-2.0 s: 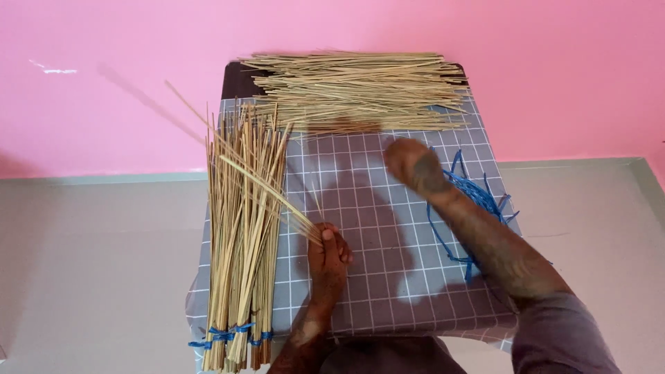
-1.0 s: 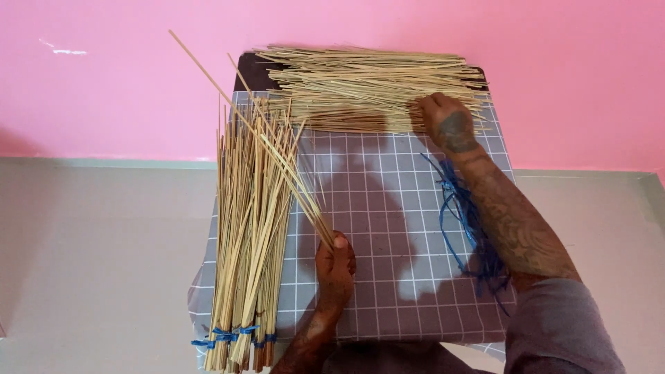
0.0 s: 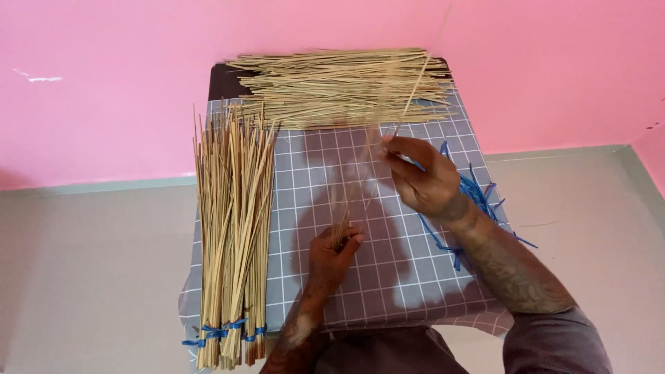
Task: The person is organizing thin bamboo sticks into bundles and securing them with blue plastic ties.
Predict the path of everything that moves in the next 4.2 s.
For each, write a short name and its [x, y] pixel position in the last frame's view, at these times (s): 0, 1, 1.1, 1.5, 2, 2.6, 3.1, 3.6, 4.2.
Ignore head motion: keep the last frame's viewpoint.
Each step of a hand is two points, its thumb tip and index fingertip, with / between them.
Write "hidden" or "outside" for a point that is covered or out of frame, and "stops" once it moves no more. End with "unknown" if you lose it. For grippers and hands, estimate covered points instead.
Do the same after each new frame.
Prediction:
bunch of thin bamboo sticks: [345, 203] [315, 196] [321, 193] [315, 197] [294, 200] [306, 197] [329, 199] [310, 198] [287, 200]
thin bamboo stick: hidden hidden hidden hidden [379, 92] [373, 192] hidden hidden hidden
left hand: [362, 238]/[359, 231] [337, 234]/[353, 229] [340, 236]/[355, 233] [341, 238]/[355, 242] [333, 233]/[348, 238] [344, 231]/[353, 225] [350, 238]/[364, 250] [338, 233]/[355, 242] [329, 234]/[337, 218]
right hand: [387, 158]/[382, 159] [382, 127]/[379, 126] [380, 132]/[379, 132] [374, 127]/[381, 120] [401, 126]/[392, 114] [385, 155]/[388, 153] [366, 187]/[355, 186] [368, 123]/[368, 119] [406, 111]/[405, 104]

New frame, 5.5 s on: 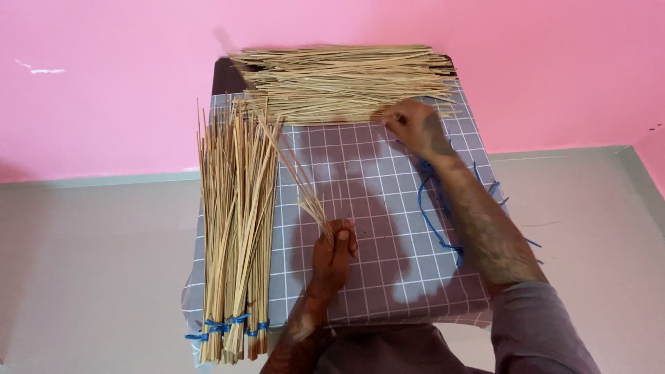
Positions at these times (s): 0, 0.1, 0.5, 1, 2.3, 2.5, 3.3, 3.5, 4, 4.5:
bunch of thin bamboo sticks: [309, 195] [308, 195] [308, 191] [303, 192] [329, 196] [333, 204] [292, 193] [285, 197] [306, 191] [316, 186]
thin bamboo stick: hidden hidden hidden hidden [358, 155] [375, 133] hidden hidden hidden hidden
left hand: [340, 231]/[353, 228] [339, 231]/[352, 229] [348, 239]/[350, 242] [343, 238]/[348, 243] [356, 236]/[357, 233] [346, 230]/[354, 228] [338, 229]/[344, 228] [335, 229]/[342, 228] [361, 236]/[345, 225] [336, 227]/[345, 224]
right hand: [386, 122]/[384, 119] [382, 124]/[381, 120] [393, 112]/[390, 102] [410, 92]/[407, 90] [391, 161]/[374, 162] [410, 94]/[407, 81] [400, 94]/[400, 93] [404, 85]/[403, 83] [346, 226]/[346, 223] [378, 130]/[383, 134]

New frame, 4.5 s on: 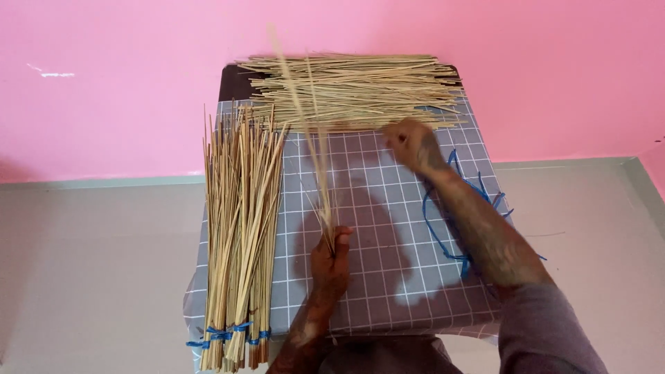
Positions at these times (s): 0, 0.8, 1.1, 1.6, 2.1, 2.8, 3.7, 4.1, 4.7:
bunch of thin bamboo sticks: [323, 195] [313, 198] [304, 200] [281, 212] [306, 203] [359, 201] [317, 196] [316, 196] [302, 199]
thin bamboo stick: hidden hidden hidden [455, 119] [445, 169] [403, 124] hidden hidden hidden
left hand: [343, 237]/[352, 234] [345, 239]/[352, 233] [343, 238]/[350, 233] [334, 233]/[328, 220] [355, 237]/[354, 228] [374, 253]/[366, 258] [344, 239]/[354, 258] [341, 238]/[346, 266] [338, 234]/[346, 251]
right hand: [387, 140]/[391, 144] [418, 118]/[416, 109] [445, 106]/[436, 99] [493, 108]/[487, 107] [539, 99]/[533, 101] [406, 124]/[457, 81] [402, 129]/[408, 127] [411, 125]/[414, 119] [428, 114]/[430, 116]

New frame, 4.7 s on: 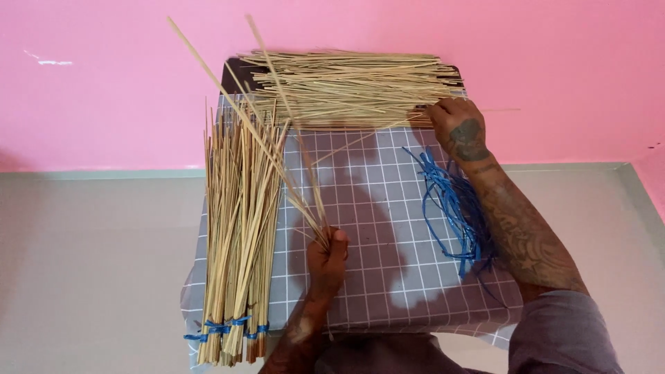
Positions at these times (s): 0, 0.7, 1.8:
bunch of thin bamboo sticks: [301, 195] [293, 202] [292, 209]
left hand: [337, 231]/[346, 249] [336, 231]/[344, 242] [339, 233]/[354, 230]
right hand: [429, 111]/[431, 114] [429, 110]/[424, 110] [402, 134]/[403, 130]

